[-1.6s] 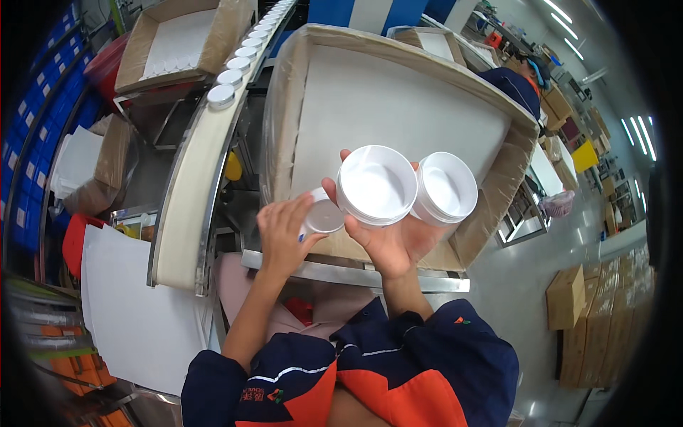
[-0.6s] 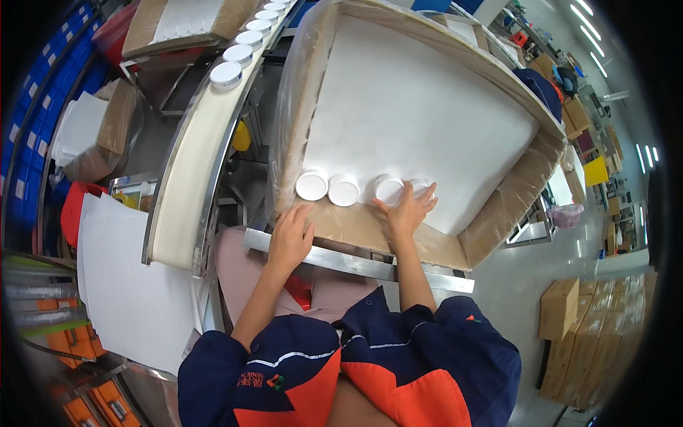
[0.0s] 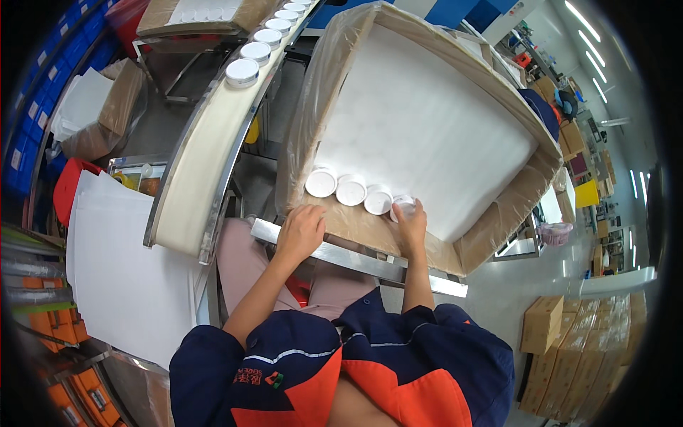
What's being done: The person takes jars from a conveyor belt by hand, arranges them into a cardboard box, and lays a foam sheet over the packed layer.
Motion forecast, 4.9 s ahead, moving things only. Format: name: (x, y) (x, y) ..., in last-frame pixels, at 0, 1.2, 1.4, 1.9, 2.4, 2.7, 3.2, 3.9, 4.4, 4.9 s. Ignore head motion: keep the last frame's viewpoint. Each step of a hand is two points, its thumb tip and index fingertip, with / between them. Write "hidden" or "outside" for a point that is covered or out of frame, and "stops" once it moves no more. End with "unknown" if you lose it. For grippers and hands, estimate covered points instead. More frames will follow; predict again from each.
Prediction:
white plastic jar: (242, 72) (228, 96) (222, 106) (231, 151) (336, 199) (368, 195) (436, 189) (426, 219) stops
white plastic jar: (255, 52) (255, 52) (239, 80) (316, 135) (421, 198) (444, 205) (424, 167) (449, 223) (446, 225) (442, 228)
white plastic jar: (268, 37) (268, 37) (268, 37) (268, 37) (268, 37) (268, 37) (268, 37) (268, 37) (268, 37) (234, 100)
white plastic jar: (279, 26) (279, 26) (279, 26) (279, 26) (279, 26) (279, 26) (279, 26) (279, 26) (279, 26) (245, 74)
right hand: (392, 207)/(417, 197) (220, 127)/(234, 78) (218, 136)/(222, 87) (345, 144)/(261, 115) (431, 206)/(387, 169) (436, 207)/(406, 173) (438, 210)/(431, 173) (414, 226)/(447, 215) (436, 196)/(458, 196) (218, 131)/(230, 73)

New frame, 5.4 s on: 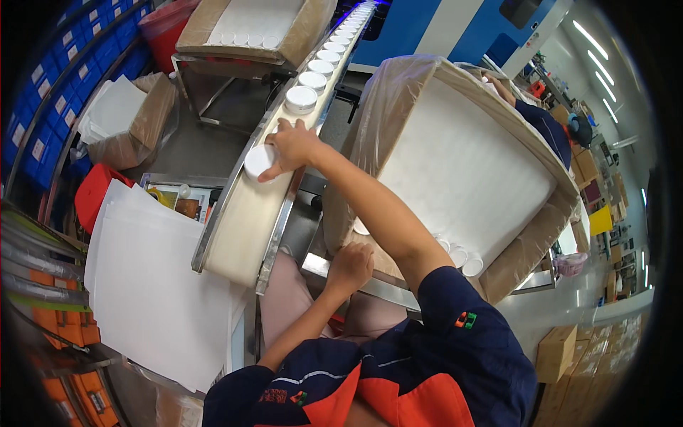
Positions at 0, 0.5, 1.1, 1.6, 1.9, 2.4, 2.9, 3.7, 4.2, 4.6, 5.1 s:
white plastic jar: (260, 161) (429, 199) (473, 243) stops
white plastic jar: (279, 133) (454, 193) (489, 247) (490, 252) stops
white plastic jar: (301, 99) (301, 99) (301, 99) (301, 99) (301, 99) (301, 99) (264, 153) (396, 230) (420, 231) (435, 232) (445, 213)
white plastic jar: (312, 81) (312, 81) (312, 81) (312, 81) (312, 81) (312, 81) (278, 127) (444, 180) (464, 192) (478, 201) (469, 224)
right hand: (264, 187)/(268, 146) (408, 222)/(440, 193) (460, 249)/(488, 239) (476, 179)/(512, 174) (424, 163)/(454, 147) (340, 126)/(342, 110) (264, 173)/(269, 123) (364, 260)/(424, 197) unknown

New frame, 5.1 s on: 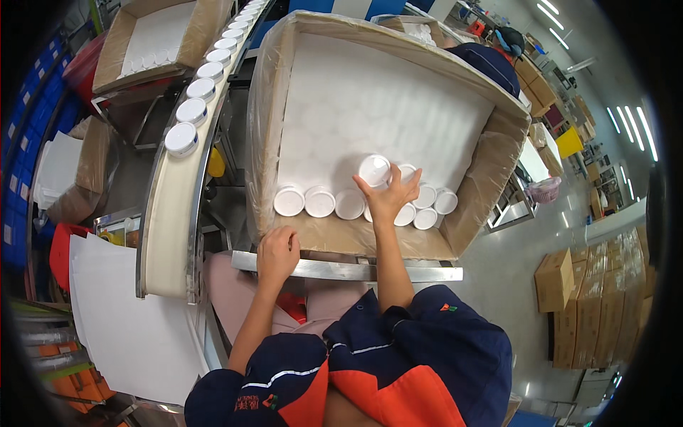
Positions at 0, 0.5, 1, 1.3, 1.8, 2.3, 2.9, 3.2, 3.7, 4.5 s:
white plastic jar: (375, 171) (372, 183) (366, 186) stops
white plastic jar: (404, 176) (401, 188) stops
white plastic jar: (181, 139) (181, 139) (181, 139) (159, 176) (153, 200) (318, 165) (303, 176) stops
white plastic jar: (191, 111) (191, 111) (191, 111) (184, 135) (169, 154) (350, 163) (344, 181) stops
white plastic jar: (201, 90) (201, 90) (201, 90) (201, 90) (201, 90) (201, 90) (201, 90) (176, 145) (180, 161) (290, 216)
white plastic jar: (210, 72) (210, 72) (210, 72) (210, 72) (210, 72) (210, 72) (210, 72) (192, 113) (197, 124) (350, 155)
left hand: (295, 237)/(293, 234) (296, 237)/(293, 235) (298, 234)/(296, 234) (301, 235)/(301, 237) (301, 239)/(299, 238) (300, 236)/(297, 236) (301, 236)/(298, 234) (304, 236)/(301, 234) (306, 236)/(304, 235) (289, 248)/(256, 210)
right hand: (354, 180)/(391, 163) (357, 190)/(393, 178) (187, 192)/(184, 150) (178, 202)/(171, 145) (175, 227)/(167, 173) (305, 176)/(335, 153) (284, 174)/(303, 151) (174, 161)/(174, 111) (188, 187)/(177, 144) (282, 230)/(307, 178)

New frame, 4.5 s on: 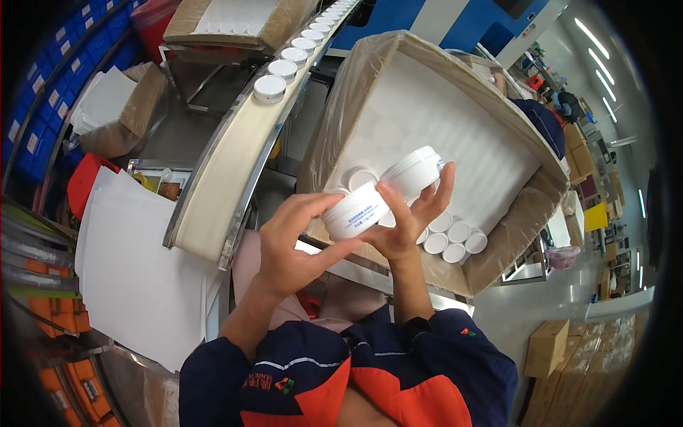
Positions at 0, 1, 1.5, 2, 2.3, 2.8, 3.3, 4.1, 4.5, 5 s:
white plastic jar: (355, 212) (369, 218) (377, 216) (374, 218) (372, 220) (376, 192) (370, 148) (360, 151) stops
white plastic jar: (412, 173) (425, 188) (429, 184) (435, 190) (436, 193) (433, 181) (402, 153) (390, 165) stops
white plastic jar: (270, 88) (270, 88) (270, 88) (270, 88) (270, 88) (270, 88) (270, 88) (227, 156) (208, 183) (398, 156)
white plastic jar: (283, 70) (283, 70) (283, 70) (283, 70) (283, 70) (283, 70) (283, 70) (242, 124) (227, 147) (430, 158)
left hand: (351, 241)/(332, 197) (364, 253)/(353, 215) (370, 262)/(349, 223) (362, 258)/(347, 226) (362, 261)/(346, 229) (355, 236)/(336, 200) (334, 240)/(334, 232) (337, 242)/(337, 238) (340, 243)/(339, 235) (334, 239)/(333, 234)
right hand: (339, 224)/(381, 182) (348, 234)/(398, 193) (356, 253)/(402, 190) (356, 248)/(403, 197) (353, 244)/(409, 201) (364, 218)/(408, 179) (357, 159)/(389, 143) (226, 179)/(230, 124) (222, 208)/(216, 158) (376, 179)/(417, 153)

